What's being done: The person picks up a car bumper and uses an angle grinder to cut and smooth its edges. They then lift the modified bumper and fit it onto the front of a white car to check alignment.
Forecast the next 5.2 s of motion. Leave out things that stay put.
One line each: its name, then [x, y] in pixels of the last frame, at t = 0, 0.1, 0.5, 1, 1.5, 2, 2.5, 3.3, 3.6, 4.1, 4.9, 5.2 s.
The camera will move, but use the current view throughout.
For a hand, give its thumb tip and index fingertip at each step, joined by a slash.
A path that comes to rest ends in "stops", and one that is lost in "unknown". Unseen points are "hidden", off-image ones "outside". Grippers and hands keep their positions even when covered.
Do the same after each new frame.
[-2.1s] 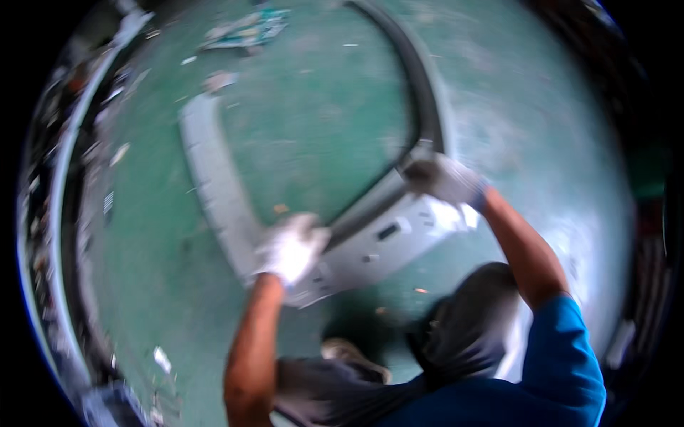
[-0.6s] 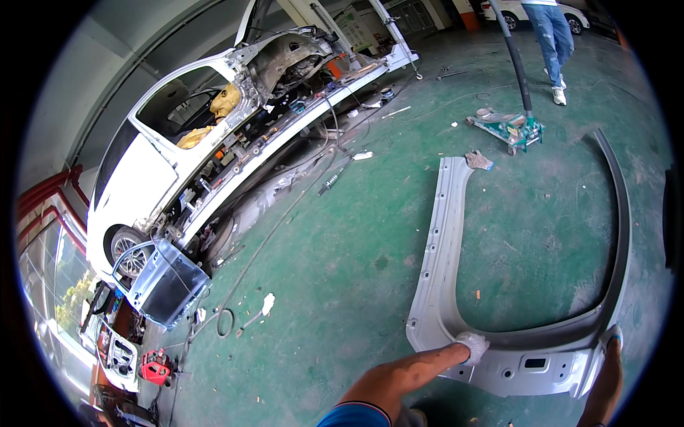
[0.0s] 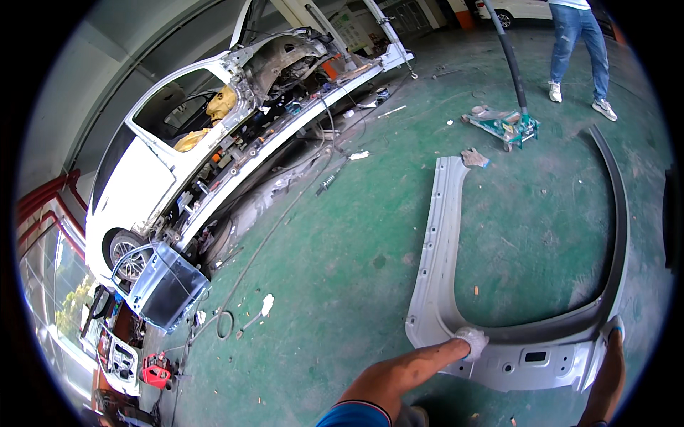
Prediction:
left hand: [475, 353]/[481, 342] [469, 351]/[474, 342] [481, 350]/[486, 335] [499, 384]/[522, 358] [503, 362]/[522, 342] [519, 364]/[522, 355] [514, 362]/[526, 353] [502, 366]/[516, 356] [489, 370]/[484, 366] [423, 360]/[417, 358] outside outside
right hand: [607, 330]/[611, 327] [602, 329]/[607, 326] [613, 323]/[616, 323] [610, 323]/[612, 323] [607, 324]/[611, 324] [600, 316]/[608, 298] [594, 321]/[599, 321] [590, 313]/[596, 312] [591, 316]/[597, 315] [589, 354]/[594, 354] unknown

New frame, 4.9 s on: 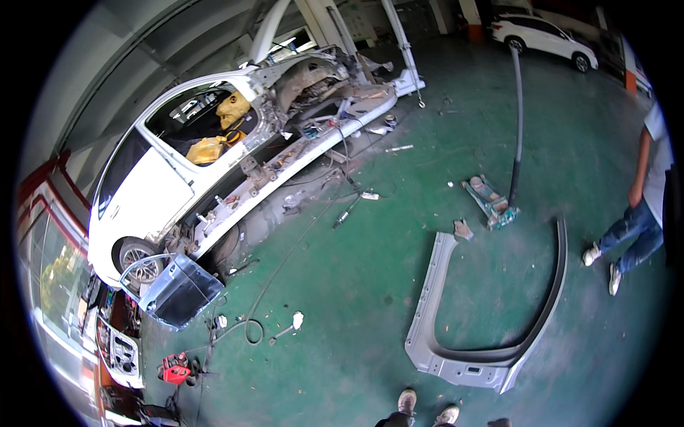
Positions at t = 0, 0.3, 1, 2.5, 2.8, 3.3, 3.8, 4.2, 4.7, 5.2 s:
blue angle grinder: [342, 108] [342, 108] [342, 108] [342, 108] [342, 108] [342, 108] [342, 108] [345, 105] [372, 105] [367, 89]
worn brown grinding disc: hidden hidden hidden hidden hidden hidden [340, 109] [342, 107] [379, 101] [365, 79]
left hand: outside outside [289, 367]/[294, 365] [308, 197]/[308, 202] [319, 171]/[320, 177] [321, 182]/[322, 185] [316, 168]/[317, 170] [319, 165]/[319, 170] [335, 136]/[336, 138] [361, 139]/[369, 135]
right hand: [486, 422]/[487, 425] [491, 371]/[491, 375] [427, 356]/[431, 361] [383, 184]/[383, 184] [394, 184]/[393, 184] [379, 134]/[380, 135] [354, 116]/[358, 114] [348, 117]/[354, 119] [371, 123]/[374, 126] [376, 100]/[379, 103]

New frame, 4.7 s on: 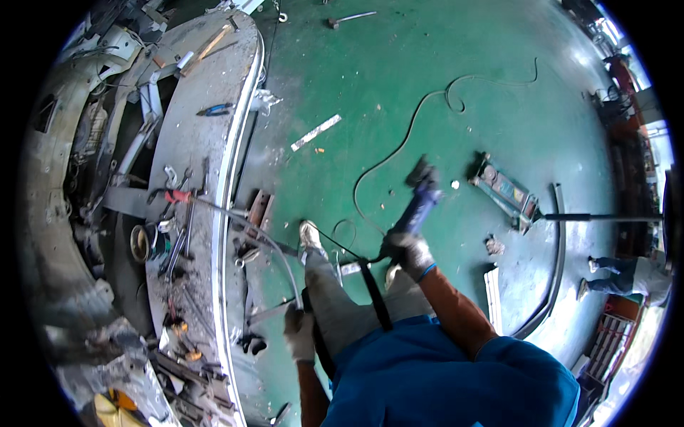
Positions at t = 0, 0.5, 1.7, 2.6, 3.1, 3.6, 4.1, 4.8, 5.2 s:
blue angle grinder: [416, 211] [579, 342] outside outside outside outside outside outside outside
worn brown grinding disc: [420, 171] [596, 333] outside outside outside outside outside outside outside
left hand: [310, 319]/[298, 308] [465, 341]/[469, 320] outside/[471, 424] outside outside outside outside outside outside
right hand: [395, 240]/[395, 233] [575, 339]/[563, 321] outside outside outside outside outside outside outside

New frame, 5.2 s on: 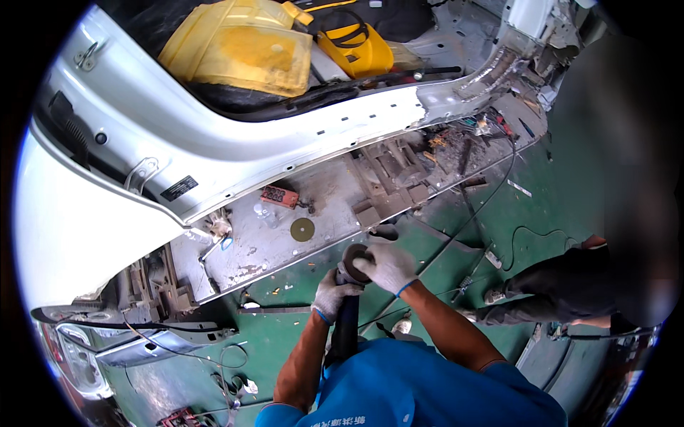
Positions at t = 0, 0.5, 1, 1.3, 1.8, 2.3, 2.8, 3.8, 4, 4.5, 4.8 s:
blue angle grinder: [347, 306] [345, 312] [341, 311] [334, 317] [318, 354] [310, 350] [320, 333] [472, 411] [486, 415] [528, 413] [532, 413]
worn brown grinding disc: [359, 263] [358, 262] [356, 262] [345, 265] [336, 216] [332, 213] [332, 213] [332, 213] [332, 213] hidden hidden
thin olive-green cutting disc: [302, 230] [302, 230] [302, 230] [302, 230] [302, 230] [305, 237] [331, 272] [507, 402] [518, 409] [551, 420] [552, 422]
left hand: [360, 290]/[350, 270] [356, 290]/[349, 270] [349, 293]/[347, 270] [343, 299]/[344, 281] [320, 343]/[320, 329] [312, 345]/[312, 337] [327, 315]/[327, 296] [484, 411]/[495, 394] [497, 416]/[506, 401] [533, 417]/[536, 414] [536, 418]/[538, 415]
right hand: [362, 261]/[367, 254] [360, 263]/[362, 253] [382, 242]/[380, 250] [355, 250]/[357, 256] [334, 233]/[338, 240] [306, 240]/[311, 223] [341, 272]/[343, 272] outside/[481, 426] outside [544, 424]/[550, 421] [546, 426]/[551, 424]

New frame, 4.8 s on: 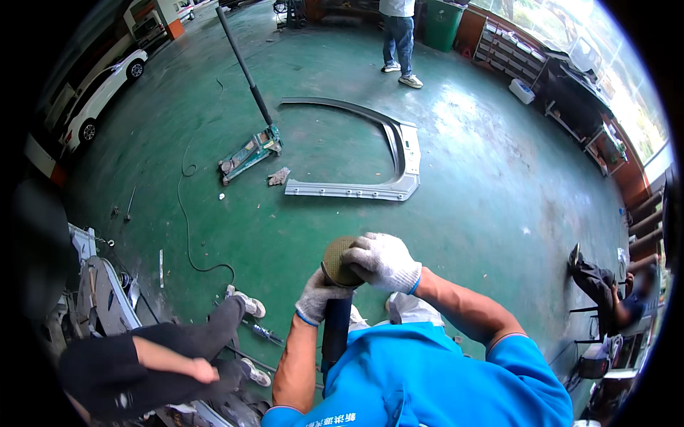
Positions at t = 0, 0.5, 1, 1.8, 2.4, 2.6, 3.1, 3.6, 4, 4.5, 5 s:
blue angle grinder: [337, 314] [371, 266] [386, 246] [372, 252] [364, 245] [361, 248] [361, 248] [363, 249] [357, 261] [356, 195] [440, 130]
thin olive-green cutting disc: [344, 260] [388, 190] [402, 160] [382, 172] [374, 166] [369, 167] [370, 167] [373, 182] [377, 185] [358, 134] [446, 85]
left hand: [346, 293]/[344, 264] [380, 243]/[368, 221] [393, 221]/[376, 205] [381, 226]/[366, 207] [374, 219]/[359, 200] [370, 223]/[357, 205] [367, 225]/[356, 206] [369, 234]/[358, 211] [358, 245]/[350, 223] [350, 173]/[342, 168] [429, 215]/[426, 224]
right hand: [356, 268]/[348, 260] [387, 215]/[377, 206] [400, 176]/[391, 165] [383, 189]/[376, 177] [376, 187]/[365, 174] [373, 184]/[367, 173] [379, 185]/[373, 178] [363, 166]/[350, 160] [349, 185]/[340, 193] [380, 183]/[366, 193] [440, 128]/[433, 135]

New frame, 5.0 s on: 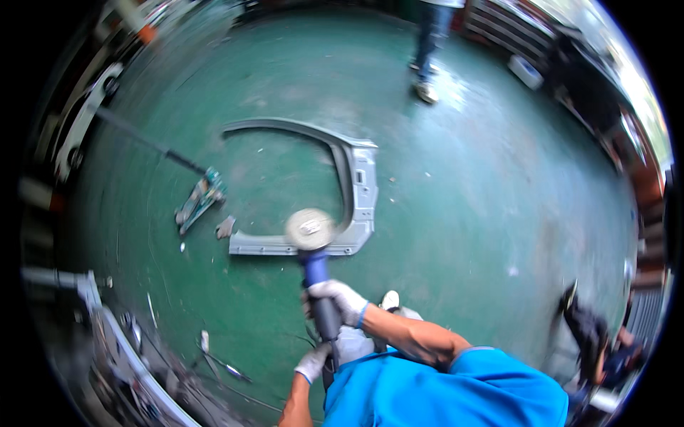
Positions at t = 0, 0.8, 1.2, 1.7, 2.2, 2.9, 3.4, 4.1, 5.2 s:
blue angle grinder: [318, 284] [446, 114] [417, 120] [408, 162] [404, 160] [381, 162] [388, 154] [390, 154] [391, 160]
thin olive-green cutting disc: [310, 230] [446, 81] [394, 99] [384, 150] [383, 158] [363, 156] [373, 150] stops
left hand: [327, 348]/[329, 348] [434, 336]/[442, 346] [433, 302]/[443, 313] [416, 232]/[416, 237] [418, 169]/[415, 172] [384, 184]/[369, 186] [380, 182]/[363, 185] [382, 182]/[367, 184] [378, 186]/[368, 188]
right hand: [312, 290]/[307, 292] [449, 105]/[436, 110] [422, 122]/[415, 129] [405, 163]/[404, 164] [404, 162]/[402, 162] [378, 160]/[382, 167] [386, 152]/[389, 159] [388, 152]/[391, 160] [389, 158]/[391, 164]

